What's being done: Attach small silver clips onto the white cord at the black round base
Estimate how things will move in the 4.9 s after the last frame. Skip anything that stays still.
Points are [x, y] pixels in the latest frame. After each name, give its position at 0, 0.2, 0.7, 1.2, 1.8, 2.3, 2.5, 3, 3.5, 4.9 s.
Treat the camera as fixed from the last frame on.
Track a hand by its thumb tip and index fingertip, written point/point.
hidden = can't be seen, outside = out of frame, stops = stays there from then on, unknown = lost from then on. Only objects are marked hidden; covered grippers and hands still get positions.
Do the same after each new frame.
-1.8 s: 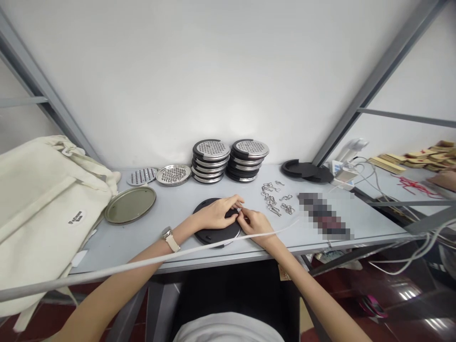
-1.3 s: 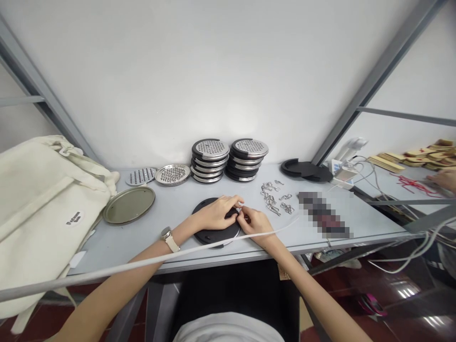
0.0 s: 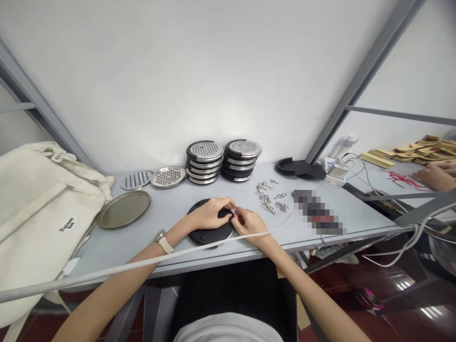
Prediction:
left hand: [230, 216]/[237, 211] [230, 215]/[238, 211] [228, 213]/[236, 208] [229, 213]/[239, 211] [229, 214]/[239, 209] [229, 215]/[239, 209] [229, 214]/[239, 209] [231, 214]/[238, 209] [231, 213]/[232, 210] [231, 215]/[237, 197]

